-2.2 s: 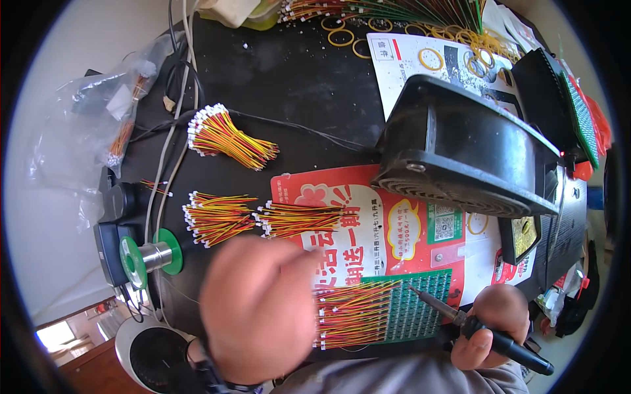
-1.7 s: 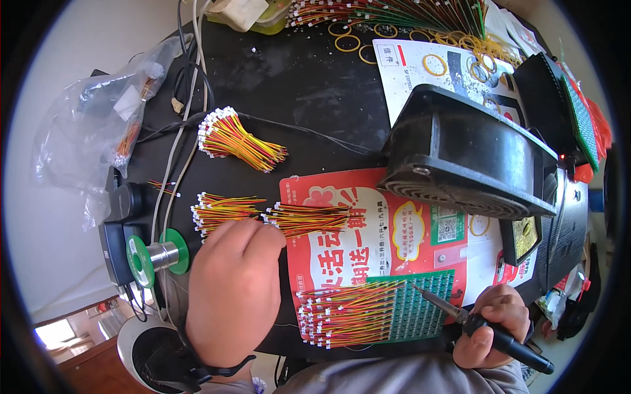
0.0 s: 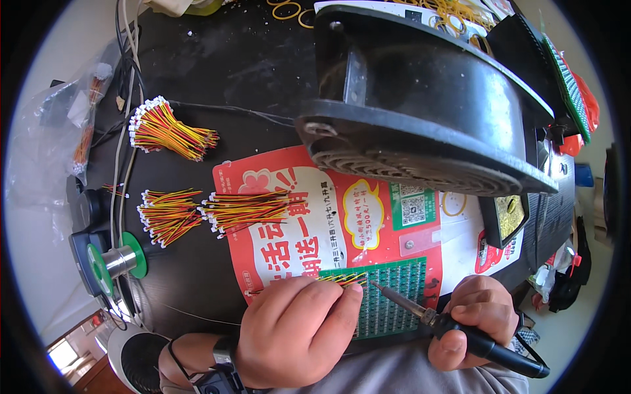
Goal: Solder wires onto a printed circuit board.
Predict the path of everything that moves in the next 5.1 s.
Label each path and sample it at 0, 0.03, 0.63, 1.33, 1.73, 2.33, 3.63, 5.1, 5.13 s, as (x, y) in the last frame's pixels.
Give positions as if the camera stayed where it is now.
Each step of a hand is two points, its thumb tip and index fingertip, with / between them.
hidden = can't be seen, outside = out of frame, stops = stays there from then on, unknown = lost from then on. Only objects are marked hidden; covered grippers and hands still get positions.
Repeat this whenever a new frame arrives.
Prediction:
left hand: (333, 302)/(351, 288) (334, 302)/(352, 288) (332, 304)/(351, 288) (334, 307)/(353, 293) (334, 306)/(353, 293) (332, 306)/(354, 291) (340, 302)/(356, 291) (290, 320)/(316, 311) (301, 321)/(323, 313)

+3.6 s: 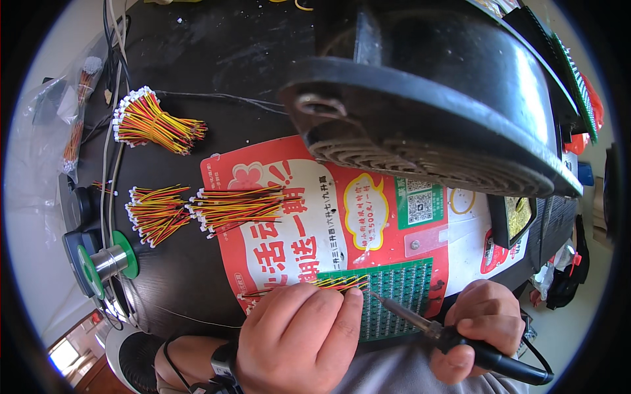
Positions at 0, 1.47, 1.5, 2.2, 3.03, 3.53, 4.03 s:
black soldering iron: (456, 341) (468, 338) (468, 338) (464, 343) (464, 342) (460, 343) (451, 341)
red-yellow-black wire lead with white plug: hidden (323, 339) (331, 339) (331, 334) (376, 327) (349, 293) (343, 293)
left hand: (341, 305)/(358, 294) (288, 327)/(316, 319) (300, 328)/(324, 321) (331, 326)/(357, 327) (349, 323)/(367, 317) (340, 315)/(358, 300) (337, 317)/(356, 299)
right hand: (442, 359)/(466, 322) (455, 351)/(475, 318) (454, 352)/(474, 319) (449, 357)/(471, 321) (450, 359)/(471, 321) (443, 357)/(467, 321) (436, 359)/(462, 323)

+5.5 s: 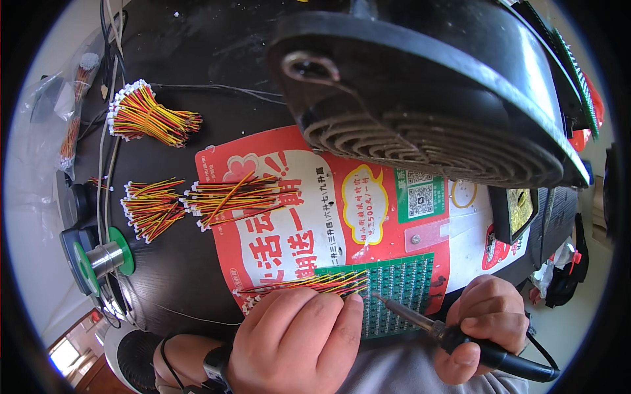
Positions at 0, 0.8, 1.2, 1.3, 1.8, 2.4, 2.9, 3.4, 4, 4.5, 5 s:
black soldering iron: (458, 342) (458, 342) (455, 341) (455, 342) (470, 340) (471, 331) (472, 333) (472, 339) (467, 339) (458, 339) (452, 338)
red-yellow-black wire lead with white plug: hidden hidden hidden hidden hidden (235, 193) (216, 237) (369, 341) (347, 295) (345, 289) (342, 289)
left hand: (349, 308)/(357, 301) (349, 307)/(357, 301) (347, 308)/(359, 298) (345, 307)/(357, 298) (343, 301)/(356, 291) (206, 235)/(210, 205) (212, 249)/(218, 233) (353, 330)/(356, 329) (348, 310)/(362, 306) (342, 309)/(357, 295) (339, 315)/(357, 293)
right hand: (456, 362)/(474, 325) (444, 357)/(465, 323) (439, 357)/(462, 322) (445, 360)/(466, 324) (475, 354)/(486, 320) (476, 336)/(485, 310) (470, 342)/(483, 312) (460, 354)/(479, 318) (458, 359)/(478, 319) (441, 352)/(465, 317) (436, 353)/(463, 319)

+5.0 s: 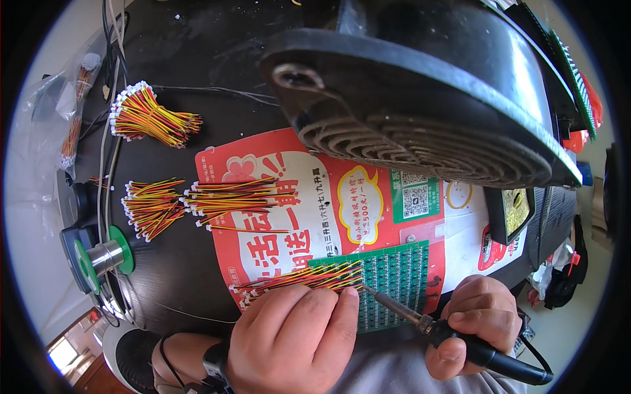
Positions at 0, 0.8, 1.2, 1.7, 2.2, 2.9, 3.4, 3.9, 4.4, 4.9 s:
black soldering iron: (451, 337) (465, 340) (451, 337) (460, 339) (457, 340) (463, 343) (469, 333) (469, 334) (470, 339) (468, 341)
red-yellow-black wire lead with white plug: (341, 289) (353, 294) (341, 293) (347, 294) (345, 294) (347, 294) hidden hidden hidden hidden
red-yellow-black wire lead with white plug: (247, 230) (247, 230) (247, 230) (247, 230) (247, 230) (247, 230) (247, 230) (254, 242) (329, 355) (333, 339)
left hand: (338, 315)/(356, 293) (340, 311)/(358, 299) (336, 310)/(355, 297) (351, 308)/(358, 299) (345, 310)/(358, 300) (352, 309)/(358, 300) (245, 278)/(254, 259) (224, 250)/(226, 229) (308, 333)/(334, 341) (319, 335)/(337, 338)
right hand: (435, 351)/(461, 318) (443, 354)/(466, 319) (436, 352)/(461, 318) (449, 356)/(469, 321) (443, 356)/(465, 321) (459, 360)/(473, 326) (468, 341)/(478, 313) (463, 340)/(477, 314) (464, 352)/(479, 317) (457, 360)/(476, 324)

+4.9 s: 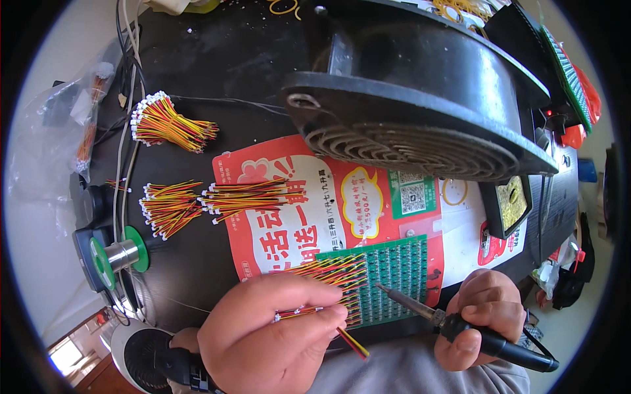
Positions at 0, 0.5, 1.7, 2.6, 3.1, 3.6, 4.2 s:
black soldering iron: (462, 329) (461, 328) (454, 329) (451, 333) stops
red-yellow-black wire lead with white plug: (333, 326) (376, 307) (346, 290) stops
left hand: (321, 321)/(336, 322) (352, 313)/(367, 299) (342, 310)/(354, 293) (354, 302)/(359, 299) (348, 313)/(352, 301) (354, 301)/(358, 296) (353, 301)/(357, 295)
right hand: (452, 347)/(471, 313) (454, 343)/(469, 312) (442, 346)/(461, 314) stops

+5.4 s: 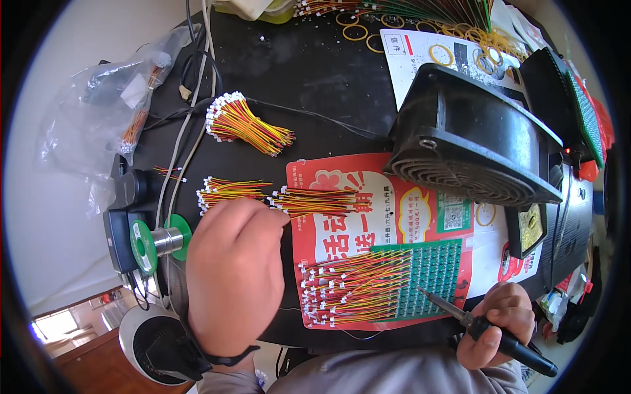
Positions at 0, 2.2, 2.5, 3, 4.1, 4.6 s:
left hand: (270, 238)/(281, 222) (377, 307)/(393, 300) (384, 306)/(396, 296) (386, 310)/(397, 293) (384, 310)/(397, 300) (392, 304)/(398, 297)
right hand: (486, 335)/(495, 314) (467, 336)/(483, 317) (465, 339)/(482, 319) (459, 342)/(479, 318) stops

